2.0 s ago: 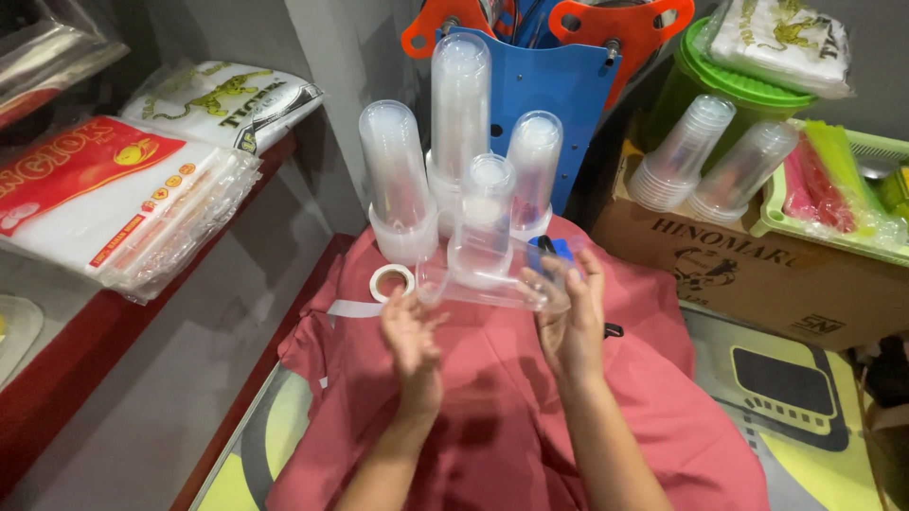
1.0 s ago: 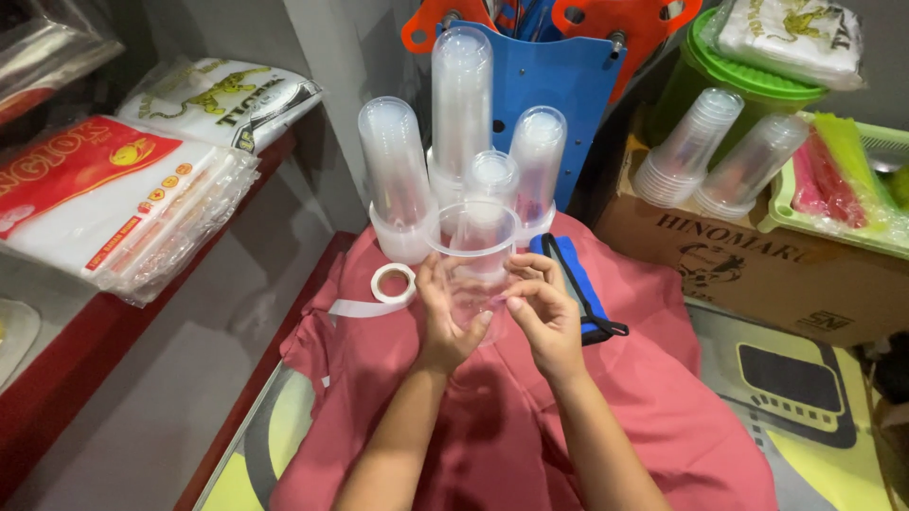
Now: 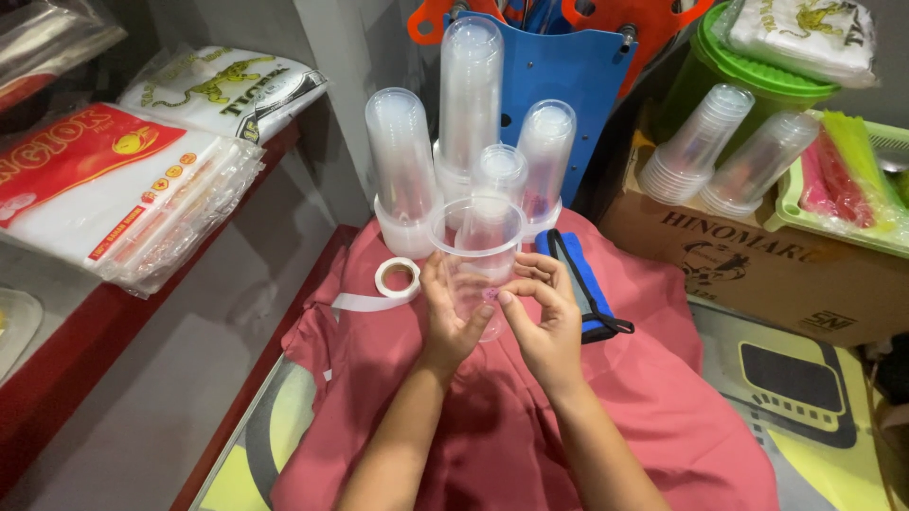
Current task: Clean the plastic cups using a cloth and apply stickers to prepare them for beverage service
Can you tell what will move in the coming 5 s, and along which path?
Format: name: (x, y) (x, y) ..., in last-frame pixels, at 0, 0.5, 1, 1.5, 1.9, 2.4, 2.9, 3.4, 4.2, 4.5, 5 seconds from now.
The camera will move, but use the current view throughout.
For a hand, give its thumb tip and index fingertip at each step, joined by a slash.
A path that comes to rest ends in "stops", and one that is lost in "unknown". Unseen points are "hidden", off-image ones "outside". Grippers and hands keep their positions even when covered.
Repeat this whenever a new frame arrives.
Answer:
clear plastic cup: (477, 264) (481, 265) (485, 266) (486, 266) (488, 266) (493, 271) (481, 273) (479, 273) (471, 263) (454, 270) (455, 271)
left hand: (490, 307)/(436, 249) (492, 309)/(437, 252) (493, 309)/(439, 250) (496, 306)/(440, 250) (490, 307)/(442, 248) (493, 318)/(455, 251) (471, 309)/(441, 253) (480, 304)/(452, 242) (441, 300)/(429, 239) (434, 294)/(426, 241) (434, 292)/(433, 243)
right hand: (501, 294)/(501, 295) (503, 291)/(503, 294) (505, 292)/(504, 292) (505, 293)/(508, 290) (502, 289)/(509, 287) (495, 302)/(525, 241) (477, 327)/(502, 253) (474, 332)/(503, 256) (490, 319)/(539, 264) (497, 316)/(514, 268) (488, 324)/(528, 267)

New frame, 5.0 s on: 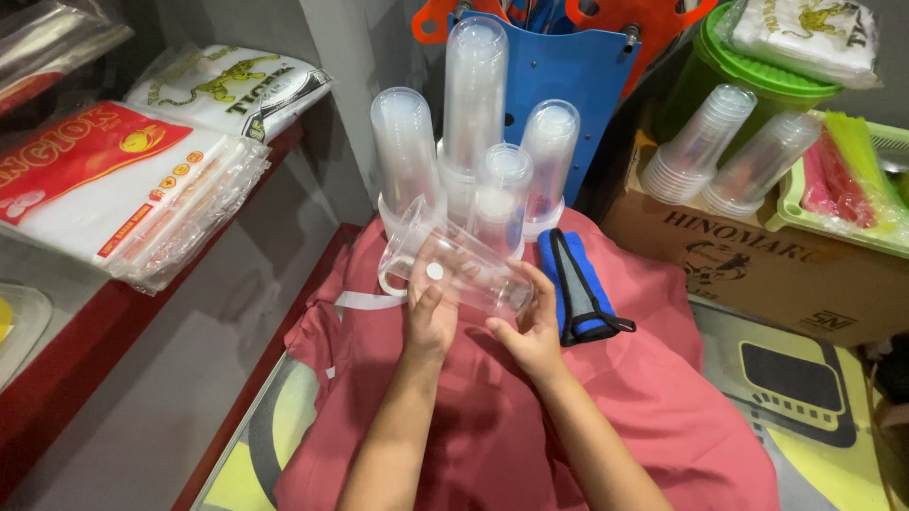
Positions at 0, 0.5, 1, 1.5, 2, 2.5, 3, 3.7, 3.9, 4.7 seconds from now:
clear plastic cup: (456, 267) (549, 242) (671, 58) (629, 69) (598, 111) (587, 129) (576, 159) (571, 177) (570, 178) (570, 152)
small round pink sticker: hidden hidden hidden hidden (599, 147) (573, 160) (566, 189) (561, 211) (560, 212) hidden
left hand: (435, 288)/(434, 239) (395, 299)/(403, 237) (413, 301)/(421, 249) (415, 296)/(427, 254) (419, 295)/(430, 256) (411, 297)/(432, 257) (411, 296)/(432, 256) (411, 296)/(433, 255) (410, 295)/(432, 255) (439, 274)/(420, 253)
right hand: (488, 321)/(528, 263) (596, 309)/(650, 252) (728, 21)/outside outside (586, 74)/(624, 10) (580, 93)/(622, 44) (562, 131)/(596, 86) (558, 156)/(584, 104) (556, 157)/(584, 107) (514, 213)/(580, 157)

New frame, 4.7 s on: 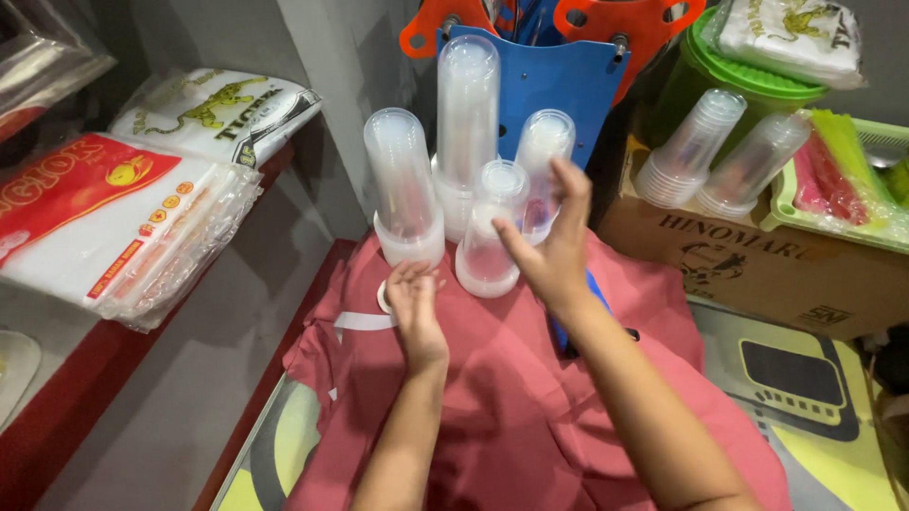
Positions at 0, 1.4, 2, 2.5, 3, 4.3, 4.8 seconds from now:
clear plastic cup: (493, 224) (490, 209) (487, 214) (488, 216) (572, 135) (516, 303) (525, 298)
left hand: (424, 284)/(404, 264) (500, 291)/(449, 249) (502, 291)/(453, 252) (509, 289)/(454, 245) (499, 287)/(444, 247) (440, 298)/(467, 265) (505, 378)/(473, 259)
right hand: (492, 221)/(553, 163) (477, 231)/(522, 169) (479, 233)/(517, 169) (478, 234)/(517, 173) (552, 171)/(611, 117) (549, 311)/(573, 256) (568, 308)/(542, 280)

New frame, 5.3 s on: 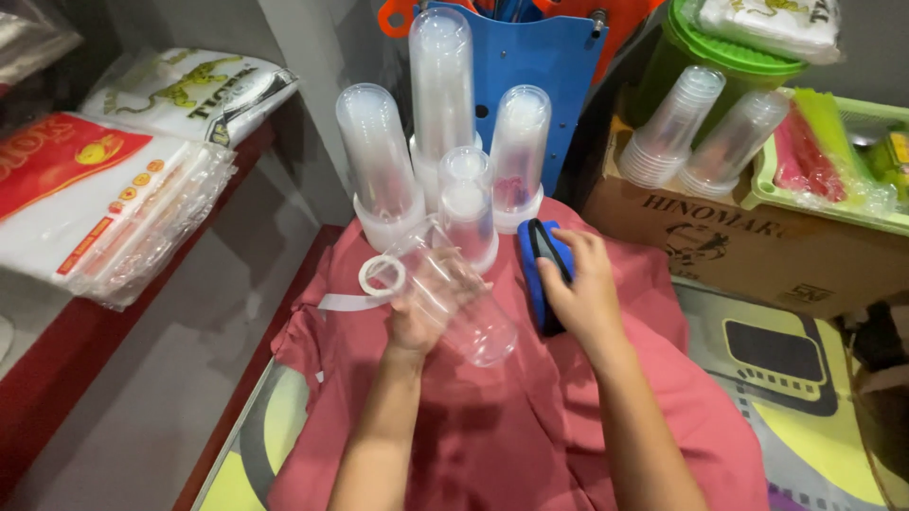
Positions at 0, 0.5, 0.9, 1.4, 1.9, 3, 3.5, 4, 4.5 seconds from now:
clear plastic cup: (449, 292) (453, 294) (448, 287) (450, 295) (454, 292) (455, 283) stops
folded blue cloth: (545, 273) (549, 266) (498, 305) (498, 300) (499, 298) (505, 293) stops
left hand: (393, 315)/(452, 248) (414, 307)/(448, 256) (404, 295)/(451, 247) (391, 308)/(431, 266) (413, 316)/(444, 253) (433, 310)/(442, 253) (471, 331)/(446, 254) (452, 339)/(452, 250) (449, 322)/(446, 259)
right hand: (539, 266)/(550, 235) (548, 268)/(557, 221) (489, 330)/(523, 282) (486, 338)/(528, 284) (499, 321)/(534, 261) (515, 322)/(530, 279) (520, 315)/(529, 269) stops

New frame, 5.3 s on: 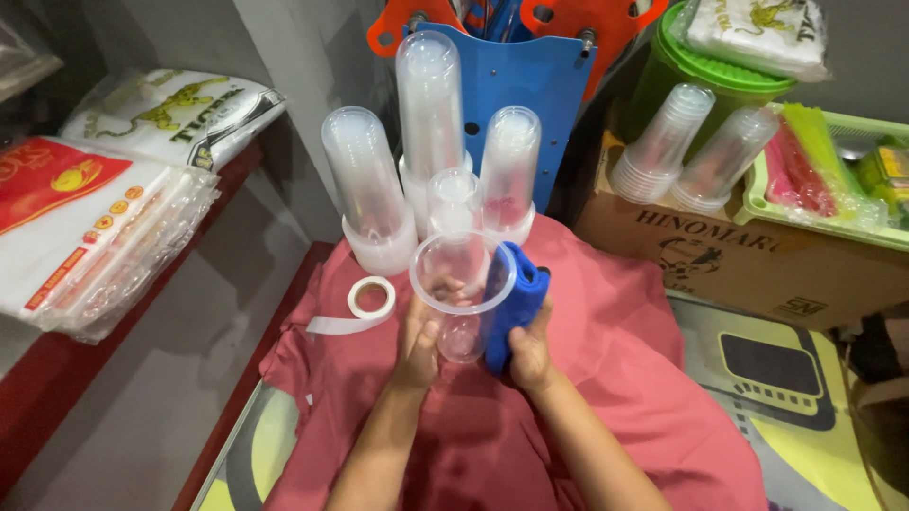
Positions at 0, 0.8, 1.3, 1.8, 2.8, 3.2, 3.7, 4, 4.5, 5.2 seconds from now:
clear plastic cup: (462, 292) (456, 295) (465, 298) (463, 313) (441, 300) (458, 312) (454, 307) (463, 308) (450, 306) (432, 305)
folded blue cloth: (516, 305) (512, 303) (519, 305) (515, 313) (500, 314) (512, 321) (513, 320) (526, 308) (509, 324) (500, 322)
left hand: (430, 327)/(435, 265) (466, 341)/(443, 271) (480, 350)/(449, 277) (459, 365)/(445, 297) (450, 347)/(416, 280) (484, 376)/(438, 287) (459, 366)/(420, 286) (485, 369)/(434, 285) (474, 359)/(427, 281) (463, 362)/(410, 286)
right hand: (508, 333)/(527, 282) (510, 340)/(532, 292) (517, 332)/(531, 284) (516, 339)/(534, 279) (486, 362)/(516, 304) (494, 352)/(515, 269) (505, 354)/(530, 301) (519, 340)/(541, 302) (492, 357)/(505, 332) (499, 355)/(508, 316)

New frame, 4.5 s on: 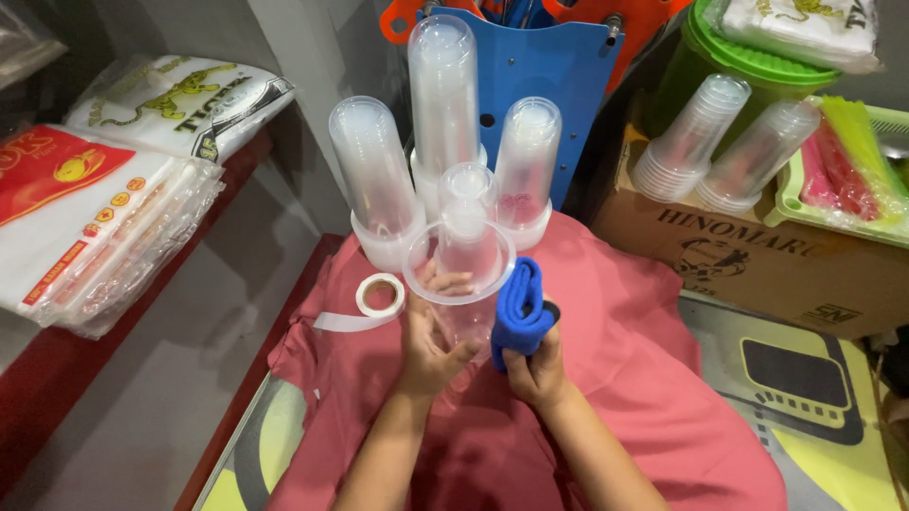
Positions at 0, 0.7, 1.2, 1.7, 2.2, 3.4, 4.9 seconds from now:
clear plastic cup: (462, 290) (444, 289) (455, 298) (472, 307) (456, 291) (472, 304) (472, 292)
left hand: (486, 344)/(440, 264) (474, 348)/(421, 269) (471, 360)/(432, 271) (453, 365)/(459, 279) (440, 353)/(432, 271) (485, 367)/(440, 274) (454, 356)/(445, 272)
right hand: (504, 344)/(518, 318) (511, 342)/(521, 302) (499, 353)/(524, 307) (523, 331)/(540, 274) (502, 356)/(527, 313) (519, 342)/(536, 273) (530, 343)/(537, 304)

